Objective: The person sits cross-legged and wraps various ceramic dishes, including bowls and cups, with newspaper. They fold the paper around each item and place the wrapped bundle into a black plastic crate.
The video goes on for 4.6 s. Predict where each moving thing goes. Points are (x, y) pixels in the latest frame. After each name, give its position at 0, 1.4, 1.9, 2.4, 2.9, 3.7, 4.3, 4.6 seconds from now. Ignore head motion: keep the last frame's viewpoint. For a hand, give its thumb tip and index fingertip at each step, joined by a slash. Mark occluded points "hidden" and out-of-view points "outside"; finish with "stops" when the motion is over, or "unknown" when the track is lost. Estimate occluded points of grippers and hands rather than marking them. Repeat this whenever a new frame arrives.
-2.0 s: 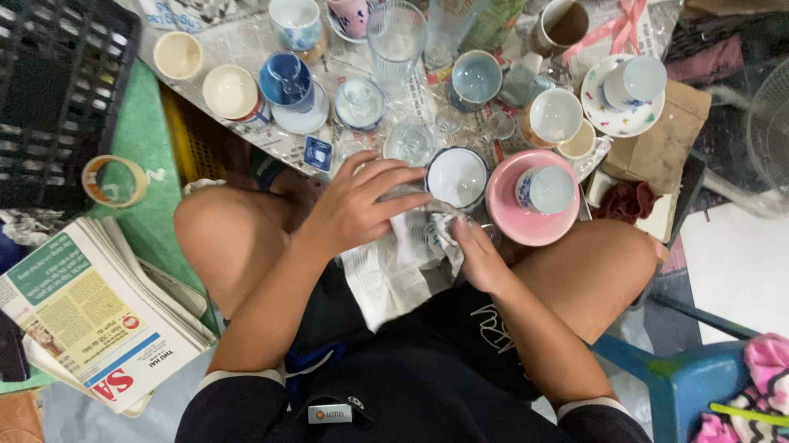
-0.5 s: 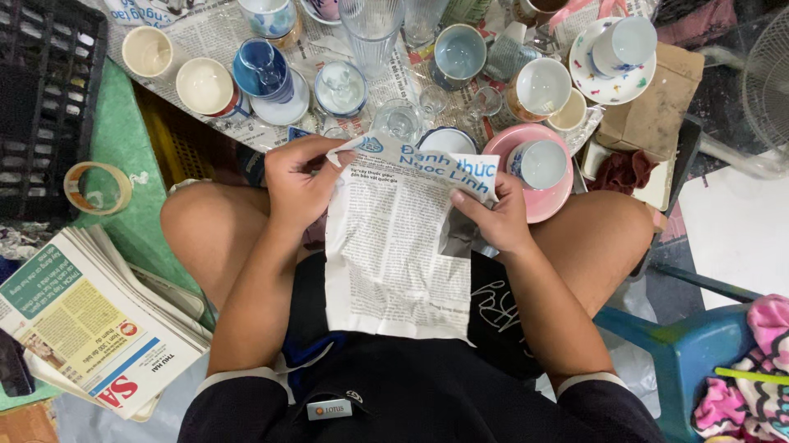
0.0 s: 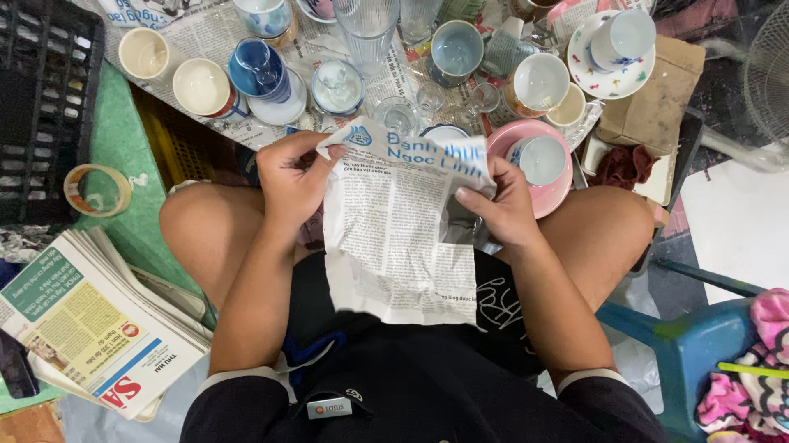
newspaper sheet with blue headline: (402, 224) (388, 236) (408, 221) (416, 199) (418, 205) (413, 190) (404, 193) (414, 200)
left hand: (341, 147)/(337, 139) (331, 146)/(330, 133) (332, 148)/(330, 135) (367, 178)/(367, 162) (357, 188)/(357, 162) (356, 159)/(331, 122) (396, 202)/(385, 160) (395, 202)/(395, 188)
right hand: (457, 191)/(471, 186) (456, 180)/(451, 152) (464, 174)/(473, 158) (473, 169)/(474, 156) (476, 176)/(480, 155) (494, 184)/(475, 172) (439, 210)/(446, 172) (424, 217)/(426, 179)

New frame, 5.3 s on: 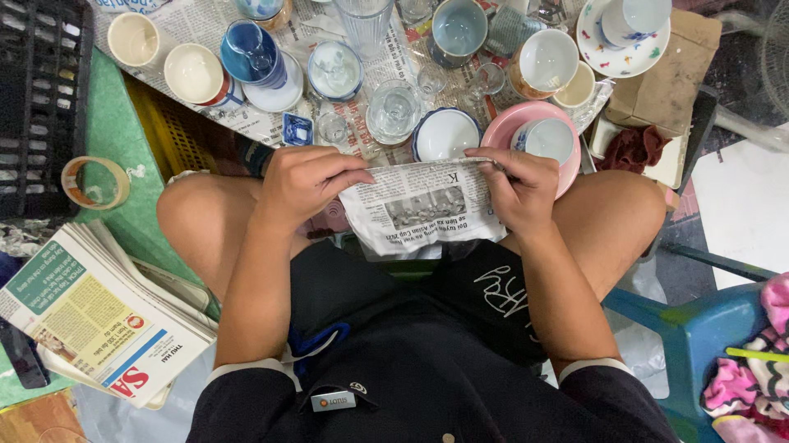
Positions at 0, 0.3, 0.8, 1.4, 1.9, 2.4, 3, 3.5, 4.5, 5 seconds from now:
newspaper sheet with blue headline: (422, 207) (423, 209) (427, 223) (421, 168) (428, 202) (424, 180) (420, 189) (418, 212) (427, 181) (420, 191)
left hand: (369, 178)/(358, 167) (370, 189)/(356, 171) (402, 205)/(391, 197) (392, 168)/(389, 155) (371, 178)/(387, 167) (360, 170)/(375, 178) (376, 195)/(399, 150) (413, 189)/(409, 177) (412, 191)/(399, 181) (387, 181)/(399, 165)
right hand: (483, 159)/(476, 150) (486, 161)/(478, 148) (475, 172)/(467, 159) (438, 180)/(467, 128) (460, 173)/(461, 159) (466, 175)/(471, 160) (456, 176)/(478, 179) (446, 175)/(442, 170) (447, 191)/(486, 118) (450, 186)/(457, 171)

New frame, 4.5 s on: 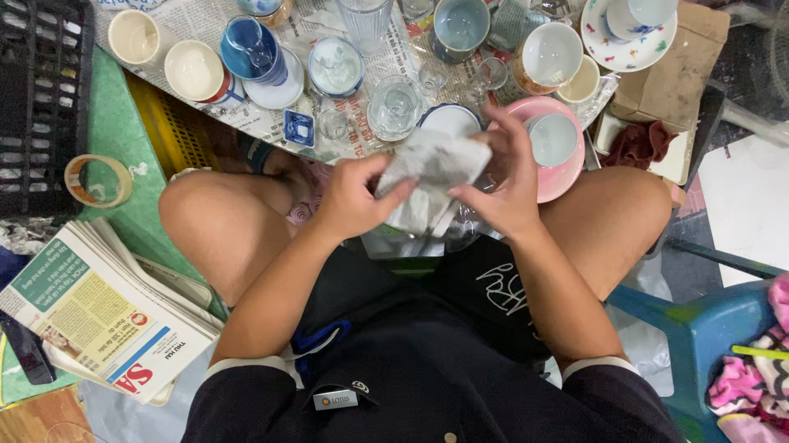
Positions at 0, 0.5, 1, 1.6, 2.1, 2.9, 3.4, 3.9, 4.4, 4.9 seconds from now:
newspaper sheet with blue headline: (429, 178) (422, 188) (419, 189) (414, 190) (418, 195) (420, 178) (420, 193) (418, 180) (408, 181) (271, 237)
left hand: (414, 188)/(401, 178) (388, 178)/(401, 162) (374, 178)/(394, 186) (406, 182)/(405, 164) (401, 184)/(404, 166) (403, 183)/(394, 171) (385, 187)/(408, 186) (382, 189)/(403, 177) (396, 178)/(402, 159) (253, 242)/(253, 226)
right hand: (449, 189)/(488, 115) (452, 183)/(459, 169) (458, 186)/(454, 196) (428, 191)/(442, 152) (434, 180)/(433, 171) (435, 180)/(441, 168) (453, 186)/(440, 186) (434, 181)/(455, 149) (430, 177)/(427, 166) (312, 248)/(287, 221)

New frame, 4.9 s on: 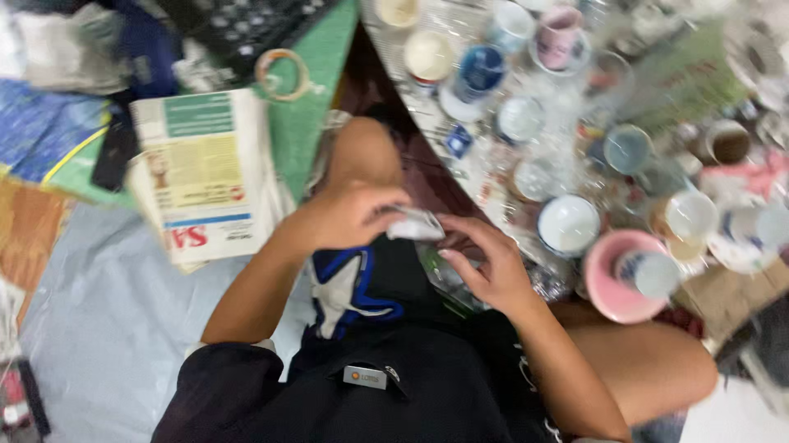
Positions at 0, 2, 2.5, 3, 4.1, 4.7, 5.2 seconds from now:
right hand: (445, 254)/(442, 220) (365, 254)/(355, 227) (366, 253)/(357, 227) (367, 259)/(358, 233) (401, 247)/(393, 219) (449, 233)/(446, 205) (455, 227)/(454, 199)

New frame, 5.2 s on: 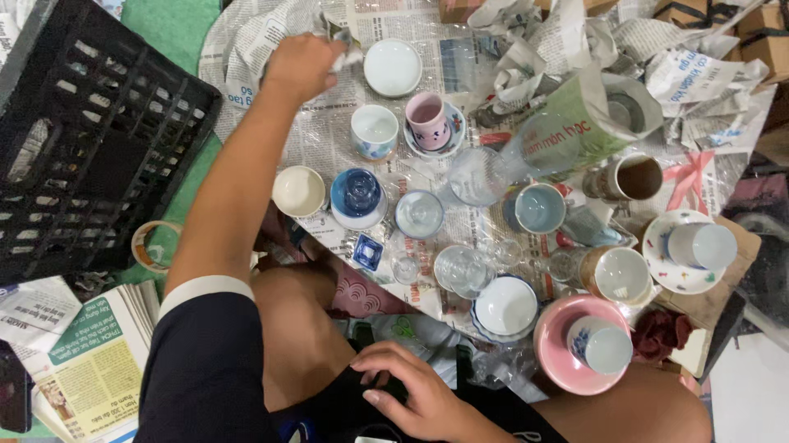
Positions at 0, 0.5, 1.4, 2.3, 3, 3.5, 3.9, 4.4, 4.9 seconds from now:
newspaper sheet with light blue panel and red headline: (341, 49) (419, 189) (500, 361) (486, 362) (455, 375) (455, 367) (451, 354) (452, 364) (412, 387)
small white saucer: hidden hidden hidden hidden (486, 380) (470, 359) (465, 355) (440, 334) (360, 67)
left hand: (333, 81)/(341, 50) (376, 236)/(392, 208) (440, 420)/(463, 396) (446, 387)/(466, 388) (414, 365)/(414, 370) (452, 367)/(435, 361) (442, 357)/(437, 351) (402, 322)/(381, 328) (328, 58)/(322, 65)
right hand: (369, 396)/(358, 366) (432, 403)/(418, 333) (560, 354)/(543, 315) (525, 354)/(525, 318) (507, 380)/(515, 323) (528, 374)/(489, 331) (490, 375)/(488, 350) (518, 365)/(518, 376) (482, 373)/(494, 375)

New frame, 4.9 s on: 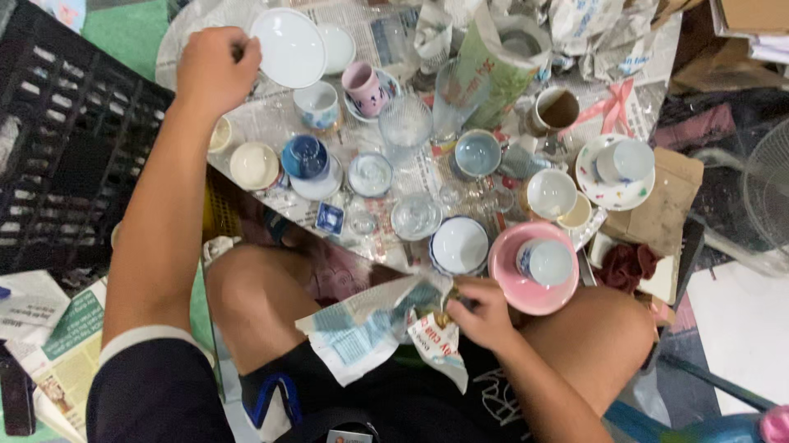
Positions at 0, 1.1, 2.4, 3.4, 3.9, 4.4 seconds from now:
newspaper sheet with light blue panel and red headline: (385, 326) (397, 299) (408, 318) (420, 286) (412, 308) (409, 292)
small white saucer: (287, 48) (345, 48) hidden hidden hidden hidden
left hand: (256, 43)/(253, 51) (359, 36)/(348, 33) (366, 241)/(361, 234) (374, 268)/(372, 257) (355, 275)/(356, 262) (328, 271)/(358, 269)
right hand: (446, 303)/(458, 304) (448, 297)/(450, 299) (466, 265)/(473, 263) (469, 262)/(471, 262) (486, 263)/(477, 260) (470, 264)/(498, 255)

